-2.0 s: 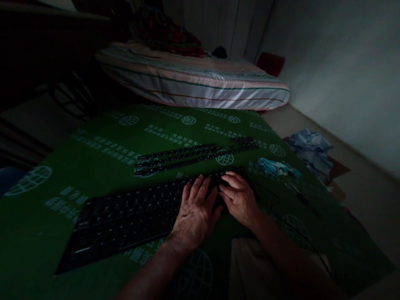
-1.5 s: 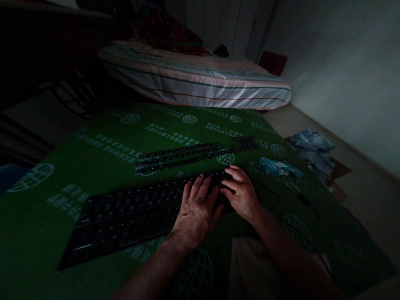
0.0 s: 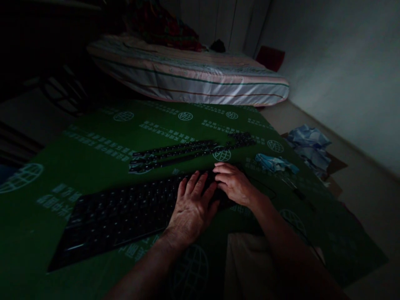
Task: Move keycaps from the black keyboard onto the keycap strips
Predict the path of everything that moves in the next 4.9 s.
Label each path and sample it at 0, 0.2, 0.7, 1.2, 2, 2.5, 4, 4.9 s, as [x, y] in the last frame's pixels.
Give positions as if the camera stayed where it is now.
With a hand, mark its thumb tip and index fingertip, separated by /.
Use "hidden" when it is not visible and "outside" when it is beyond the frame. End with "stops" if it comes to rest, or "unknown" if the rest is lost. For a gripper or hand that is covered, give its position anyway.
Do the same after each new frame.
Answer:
left hand: [215, 200]/[216, 185] [215, 200]/[215, 185] [215, 200]/[215, 185] [228, 239]/[225, 225] [225, 269]/[223, 251] [224, 266]/[223, 251] [218, 204]/[218, 186] [219, 202]/[218, 187]

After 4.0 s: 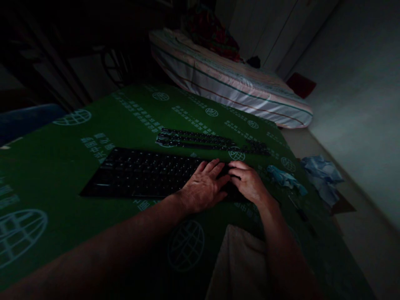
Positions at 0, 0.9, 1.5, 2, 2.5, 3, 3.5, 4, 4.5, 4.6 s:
right hand: [232, 177]/[225, 177] [230, 177]/[226, 178] [230, 183]/[225, 179] [249, 172]/[243, 169] [251, 171]/[245, 169] [253, 170]/[246, 168] [251, 170]/[244, 167] [251, 167]/[244, 168] stops

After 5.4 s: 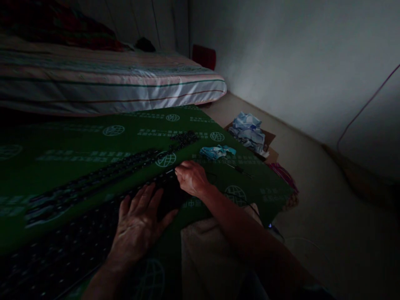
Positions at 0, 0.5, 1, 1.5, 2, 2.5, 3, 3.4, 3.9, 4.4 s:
small black keycap: hidden hidden hidden hidden hidden hidden [169, 141] [168, 141] [168, 141] [161, 178]
left hand: [173, 211]/[161, 191] [173, 212]/[162, 191] [171, 214]/[161, 195] [169, 216]/[160, 197] [170, 220]/[160, 198] [171, 222]/[160, 199] [171, 223]/[160, 200] [176, 221]/[162, 199] [175, 220]/[161, 199] [174, 218]/[162, 199]
right hand: [178, 173]/[178, 177] [177, 174]/[177, 178] [176, 175]/[174, 177] [178, 152]/[176, 151] [173, 148]/[171, 146] [171, 145]/[170, 144] [169, 143]/[167, 141] [169, 144]/[167, 142] [169, 143]/[169, 143] [165, 186]/[162, 188]

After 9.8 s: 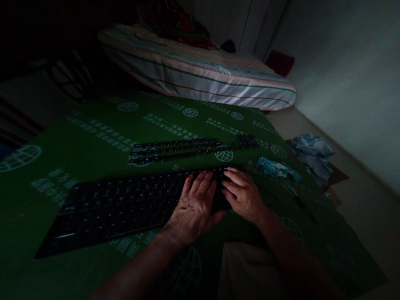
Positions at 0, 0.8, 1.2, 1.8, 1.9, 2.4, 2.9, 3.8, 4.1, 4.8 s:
left hand: [222, 210]/[216, 184] [223, 210]/[218, 185] [223, 210]/[218, 185] [227, 214]/[223, 183] [226, 214]/[222, 183] [226, 213]/[221, 183] [226, 212]/[221, 183] [218, 215]/[220, 185] stops
right hand: [224, 189]/[219, 185] [225, 187]/[222, 183] [234, 180]/[228, 173] [248, 169]/[242, 165] [249, 169]/[243, 165] [248, 169]/[243, 165] [250, 160]/[245, 157] [233, 141]/[236, 138] [233, 136]/[235, 142] [234, 132]/[234, 134]

